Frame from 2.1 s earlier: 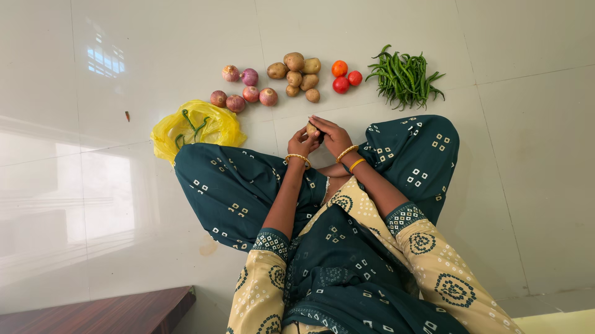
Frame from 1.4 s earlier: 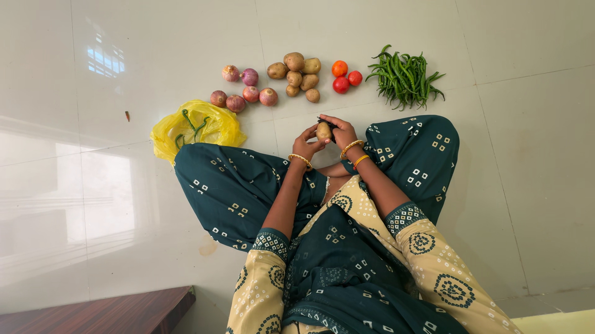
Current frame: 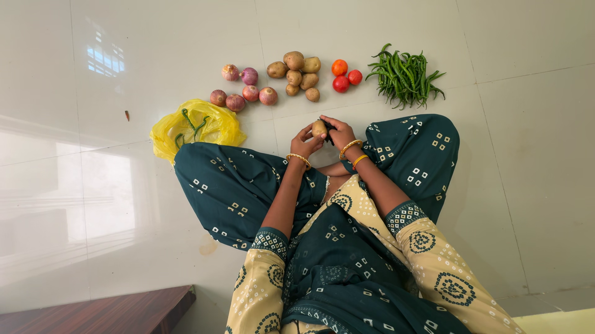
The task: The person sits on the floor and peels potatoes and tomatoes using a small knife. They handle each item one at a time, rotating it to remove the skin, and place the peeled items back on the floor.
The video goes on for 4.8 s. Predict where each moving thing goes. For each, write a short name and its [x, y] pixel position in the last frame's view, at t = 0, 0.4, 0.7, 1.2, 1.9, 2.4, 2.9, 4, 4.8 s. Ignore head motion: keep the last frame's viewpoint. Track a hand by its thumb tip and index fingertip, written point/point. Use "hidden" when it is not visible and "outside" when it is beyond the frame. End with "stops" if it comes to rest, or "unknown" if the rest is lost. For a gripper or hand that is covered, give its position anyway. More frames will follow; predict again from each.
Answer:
left hand: [324, 134]/[315, 125] [314, 130]/[308, 127] [319, 132]/[314, 130] [322, 133]/[313, 124] [320, 134]/[310, 129] [321, 133]/[312, 125] [316, 131]/[305, 127] [317, 131]/[303, 123] [325, 134]/[311, 119]

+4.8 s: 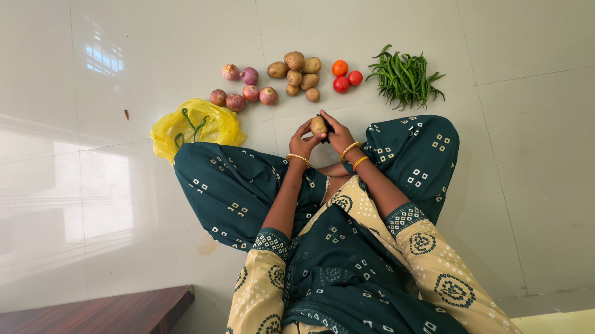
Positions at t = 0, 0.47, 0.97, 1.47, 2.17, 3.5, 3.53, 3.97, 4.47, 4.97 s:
small black cloth: [328, 129] [324, 138] [321, 135] [327, 132] [321, 135] [323, 136] [323, 136] [323, 132] [328, 140] [321, 139]
left hand: [324, 134]/[311, 119] [323, 134]/[306, 122] [321, 133]/[307, 126] [324, 134]/[311, 124] [319, 132]/[306, 126] [319, 135]/[299, 123] [319, 136]/[299, 124] [323, 136]/[310, 125] [324, 133]/[313, 122] [316, 132]/[298, 121]
right hand: [326, 133]/[320, 111] [324, 138]/[318, 118] [327, 136]/[312, 119] [328, 133]/[320, 116] [327, 136]/[312, 120] [328, 140]/[316, 124] [328, 140]/[316, 124] [326, 136]/[315, 120] [328, 136]/[319, 126] [326, 142]/[315, 126]

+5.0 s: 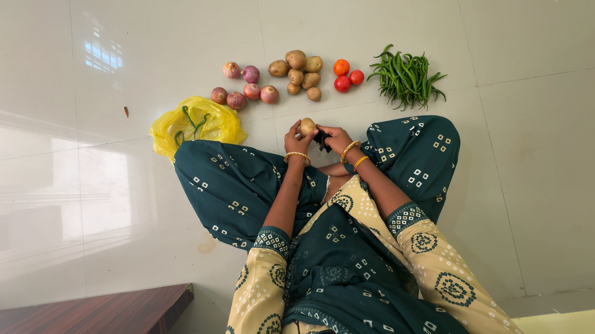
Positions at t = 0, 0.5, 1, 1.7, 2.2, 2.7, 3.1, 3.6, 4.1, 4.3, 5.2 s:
light brown potato: [307, 126] [307, 129] [319, 129] [314, 133] [323, 132] [318, 136] [320, 135] [317, 134] [319, 129] stops
small black cloth: [322, 138] [320, 135] [328, 129] [320, 132] [329, 128] [321, 131] [324, 129] [321, 130] [328, 128] stops
left hand: [317, 131]/[299, 120] [319, 135]/[300, 122] [326, 138]/[313, 119] [323, 141]/[310, 123] [329, 144]/[319, 122] [326, 143]/[314, 125] [328, 146]/[317, 125] [324, 142]/[313, 125] [325, 139]/[314, 121] stops
right hand: [327, 142]/[315, 126] [325, 138]/[314, 121] [329, 132]/[321, 114] [329, 136]/[313, 119] [333, 132]/[320, 117] [330, 134]/[314, 121] [331, 132]/[318, 118] [330, 134]/[315, 118] [332, 132]/[321, 114] stops

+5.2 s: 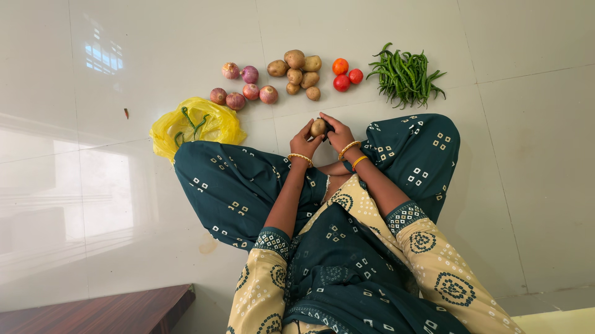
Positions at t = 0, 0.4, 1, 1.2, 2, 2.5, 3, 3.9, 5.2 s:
small black cloth: [328, 128] [319, 133] [327, 127] [320, 134] [320, 136] [326, 125] [316, 122] [318, 123] [327, 126]
right hand: [330, 133]/[322, 114] [326, 134]/[310, 120] [331, 132]/[320, 116] [327, 134]/[312, 121] [326, 134]/[309, 120] [331, 132]/[318, 115] [321, 128]/[312, 116] [326, 127]/[316, 119] [330, 119]/[319, 113]

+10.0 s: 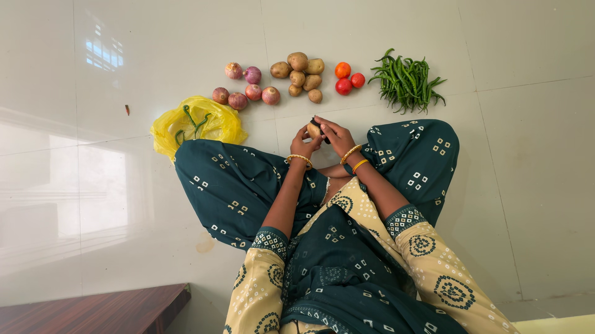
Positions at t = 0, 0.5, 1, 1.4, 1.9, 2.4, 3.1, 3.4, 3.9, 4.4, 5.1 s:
light brown potato: [314, 131] [320, 131] [317, 129] [314, 126] [318, 128] [315, 127] [319, 127] [317, 129] [314, 123] [306, 107] [309, 91]
small black cloth: [322, 130] [327, 131] [325, 133] [326, 137] [326, 133] [322, 138] [327, 136] [325, 137] [330, 135] [337, 127] [337, 124]
left hand: [324, 136]/[310, 125] [329, 138]/[317, 125] [326, 136]/[314, 125] [321, 132]/[308, 121] [324, 136]/[313, 123] [321, 134]/[309, 125] [326, 135]/[314, 123] [325, 135]/[314, 124] [323, 131]/[304, 113] [315, 118]/[301, 96] [325, 104]/[319, 80]
right hand: [323, 125]/[316, 119] [326, 119]/[319, 118] [325, 123]/[317, 118] [325, 121]/[318, 115] [325, 122]/[317, 115] [319, 127]/[318, 118] [324, 120]/[318, 115] [324, 122]/[315, 118] [332, 118]/[322, 122] [349, 108]/[335, 114] [348, 106]/[335, 112]

